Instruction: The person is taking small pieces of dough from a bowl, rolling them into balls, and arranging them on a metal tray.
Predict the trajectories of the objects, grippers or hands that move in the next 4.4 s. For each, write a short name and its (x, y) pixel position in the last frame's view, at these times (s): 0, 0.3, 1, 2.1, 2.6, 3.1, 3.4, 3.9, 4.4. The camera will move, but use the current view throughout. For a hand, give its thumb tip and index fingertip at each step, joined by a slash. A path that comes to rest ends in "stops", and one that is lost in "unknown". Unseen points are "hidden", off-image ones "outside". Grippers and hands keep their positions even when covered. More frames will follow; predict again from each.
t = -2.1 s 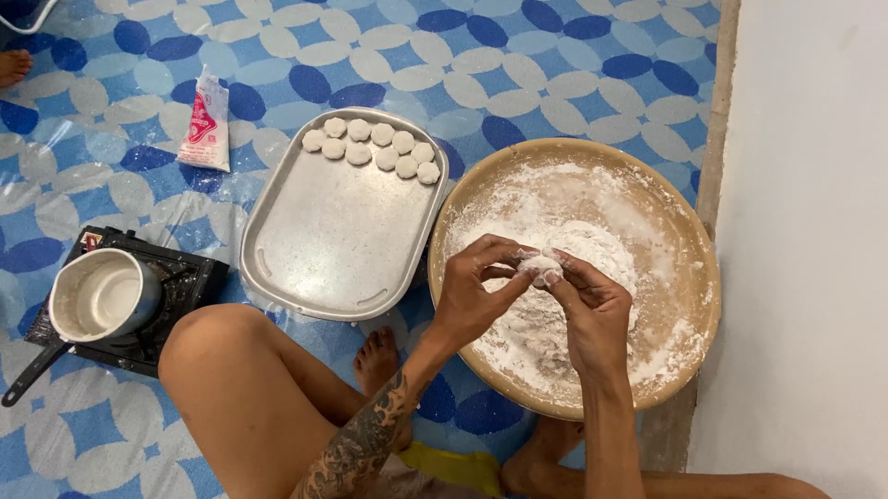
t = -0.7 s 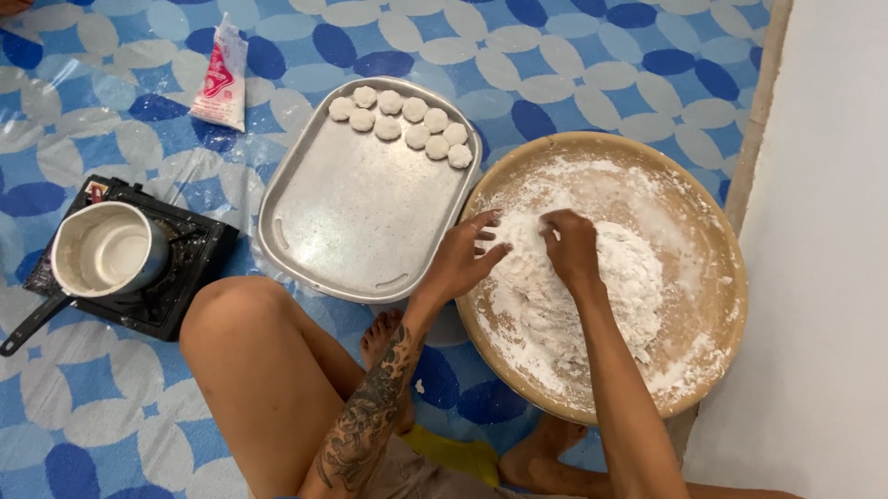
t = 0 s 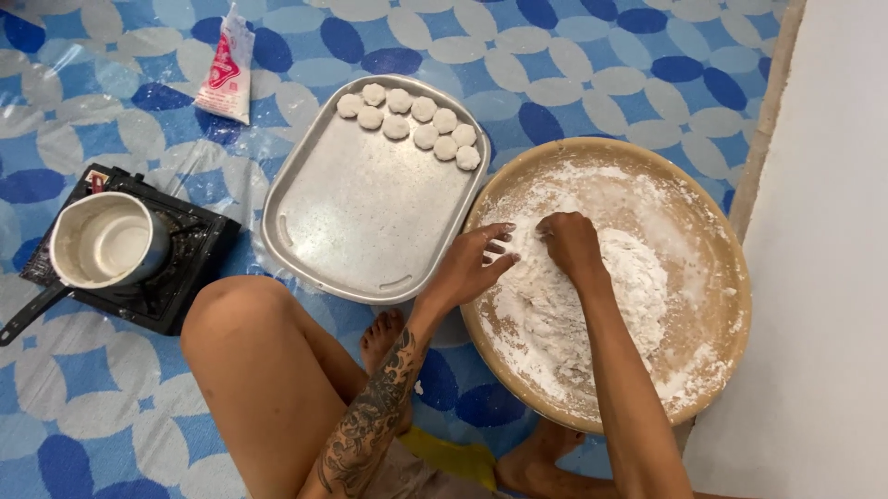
small white dough ball: (542, 233) (551, 223) (569, 258) (577, 296) (594, 270) (582, 269) stops
left hand: (513, 257)/(514, 226) (517, 264)/(518, 238) (558, 267)/(555, 247) (574, 282)/(579, 277) (572, 277)/(588, 266) (573, 275)/(573, 255) (576, 275)/(578, 254) (575, 272)/(575, 254) (567, 267)/(569, 253)
right hand: (548, 238)/(538, 230) (544, 241)/(549, 215) (577, 259)/(578, 249) (581, 285)/(584, 280) (610, 265)/(610, 256) (595, 278)/(606, 255) (589, 281)/(614, 255) (591, 273)/(602, 253) (592, 275)/(611, 256)

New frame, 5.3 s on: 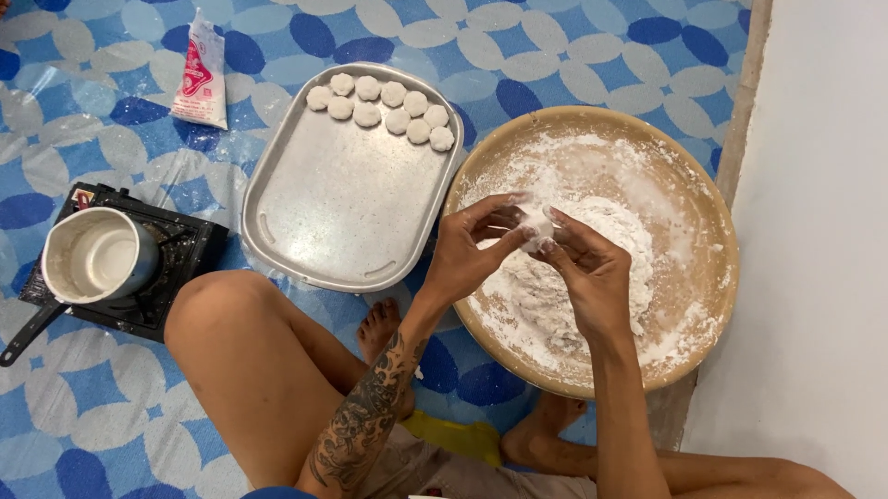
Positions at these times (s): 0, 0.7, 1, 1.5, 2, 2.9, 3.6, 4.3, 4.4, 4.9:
small white dough ball: (536, 225) (523, 202) (525, 199) (527, 194) (517, 204) (541, 226) (553, 231) (548, 226) stops
left hand: (531, 233)/(525, 204) (498, 188)/(496, 174) (470, 191)/(473, 181) (474, 195)/(477, 182) (474, 198)/(476, 186) (536, 234)/(526, 204) (541, 233)/(548, 216) (540, 233)/(538, 209) (532, 230)/(532, 213) (543, 246)/(543, 207)
right hand: (541, 244)/(550, 212) (526, 210)/(537, 192) (518, 208)/(508, 202) (532, 204)/(532, 187) (526, 203)/(518, 204) (551, 228)/(548, 222) (560, 230)/(560, 217) (561, 228)/(560, 221) (558, 230)/(562, 219) (561, 229)/(571, 214)

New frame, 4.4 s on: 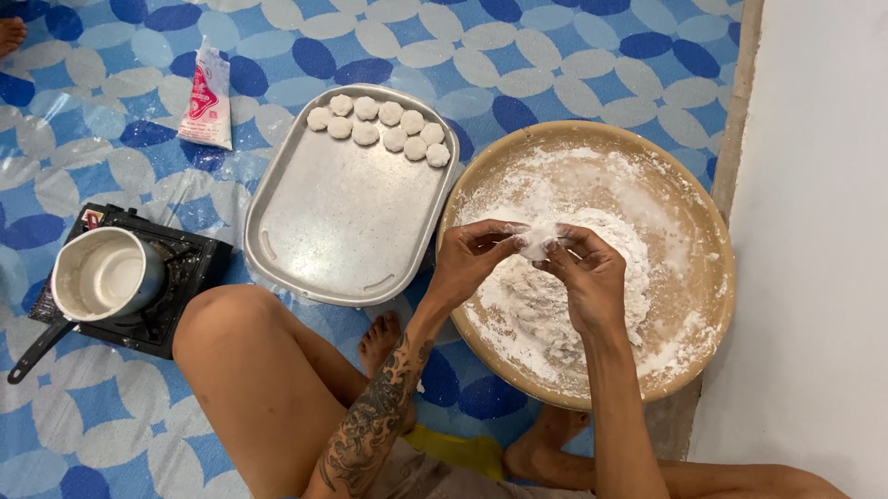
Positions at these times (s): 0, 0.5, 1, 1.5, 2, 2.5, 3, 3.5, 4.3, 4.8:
small white dough ball: (538, 240) (541, 234) (540, 236) (537, 231) (534, 229) (540, 226) (527, 230) (496, 226) (431, 178) (425, 175)
left hand: (523, 242)/(523, 225) (535, 258)/(534, 220) (529, 245)/(529, 222) (523, 242)/(534, 211) (515, 235)/(531, 206) (521, 240)/(532, 202) (517, 237)/(519, 214) (493, 232)/(490, 210) (427, 182)/(422, 167) (428, 192)/(418, 163)
right hand: (550, 242)/(554, 231) (553, 241)/(562, 226) (542, 244)/(549, 227) (549, 240)/(554, 226) (542, 238)/(550, 216) (550, 235)/(557, 213) (537, 234)/(544, 218) (504, 225)/(504, 215) (438, 185)/(443, 166) (455, 182)/(453, 165)

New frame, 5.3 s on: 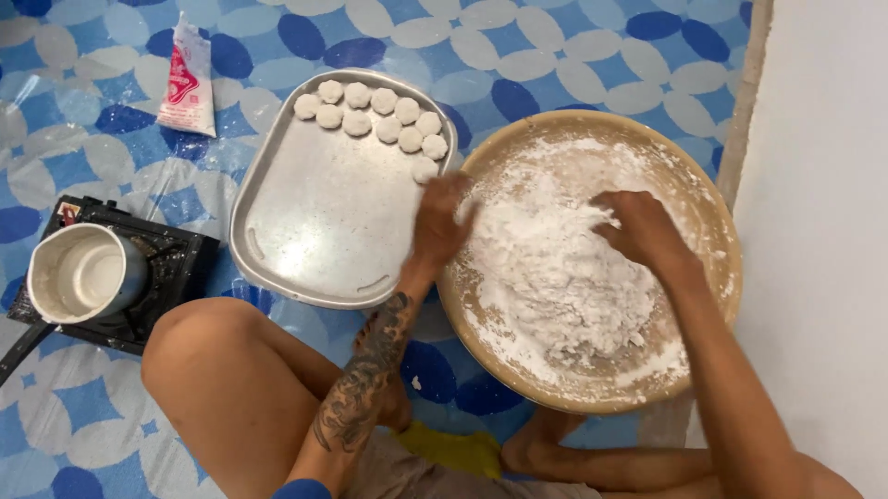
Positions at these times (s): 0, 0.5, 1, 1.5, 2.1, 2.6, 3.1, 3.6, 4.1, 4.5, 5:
small white dough piece: hidden hidden hidden hidden hidden hidden hidden hidden (619, 202) (619, 213) (625, 219)
left hand: (479, 202)/(475, 181) (552, 304)/(559, 251) (552, 301)/(557, 250) (551, 297)/(557, 249) (550, 298)/(557, 251) (550, 297)/(558, 252) (549, 297)/(558, 250) (550, 296)/(558, 252) (551, 297)/(557, 253) (552, 297)/(558, 253) (593, 265)/(583, 209)
right hand: (598, 231)/(592, 208) (626, 275)/(621, 238) (611, 237)/(590, 202) (586, 225)/(579, 208) (598, 223)/(597, 207) (606, 215)/(608, 210) (595, 214)/(589, 195) (605, 217)/(604, 203) (622, 209)/(623, 191) (621, 227)/(611, 206) (625, 233)/(620, 206)

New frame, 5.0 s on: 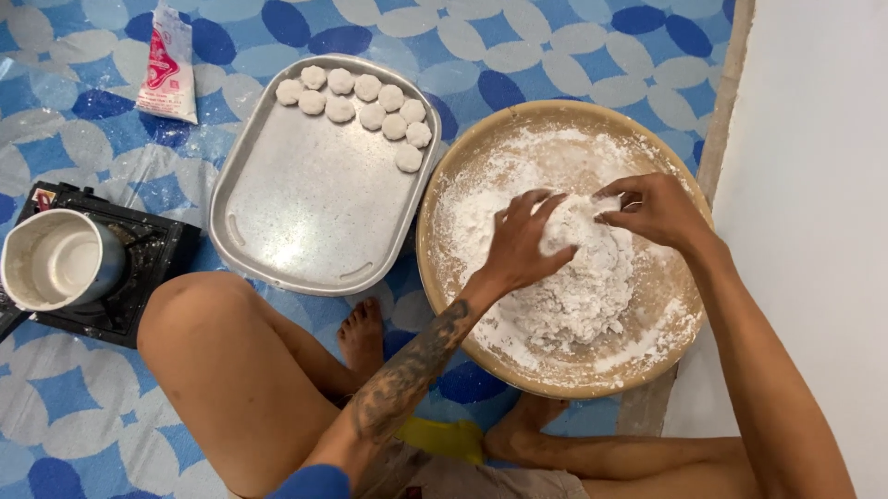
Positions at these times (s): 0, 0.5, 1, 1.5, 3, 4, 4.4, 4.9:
small white dough piece: (605, 207) (631, 209) (689, 191) (561, 187) (522, 227) (528, 231) (530, 236) (524, 241)
left hand: (574, 252)/(564, 196) (604, 226)/(603, 215) (596, 248)/(593, 204) (518, 255)/(520, 236) (512, 234)/(512, 218) (512, 232)/(518, 233) (523, 247)/(528, 225) (517, 251)/(515, 220)
right hand: (605, 220)/(600, 194) (622, 222)/(632, 198) (686, 212)/(698, 184) (550, 200)/(554, 173) (522, 243)/(537, 214) (523, 245)/(537, 212) (536, 244)/(540, 221) (527, 244)/(527, 232)

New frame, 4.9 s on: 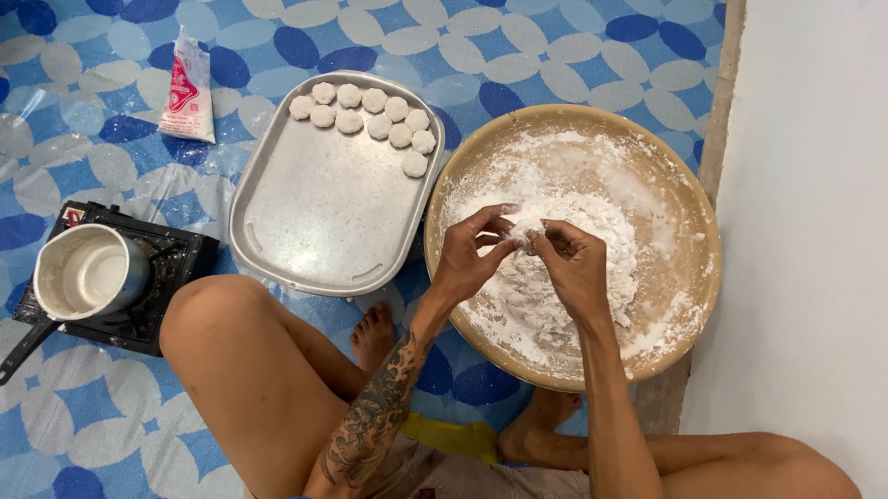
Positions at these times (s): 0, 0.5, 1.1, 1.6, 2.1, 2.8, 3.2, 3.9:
left hand: (520, 242)/(517, 212) (515, 228)/(518, 218) (514, 223)/(512, 214) (523, 227)/(523, 212) (523, 234)/(517, 212) (514, 228)/(518, 210) (514, 224)/(514, 211) (522, 233)/(518, 216)
right hand: (528, 235)/(528, 224) (519, 241)/(531, 220) (524, 238)/(538, 212) (534, 233)/(550, 212) (527, 236)/(544, 213) (525, 241)/(530, 216) (530, 234)/(538, 214) (532, 232)/(545, 214)

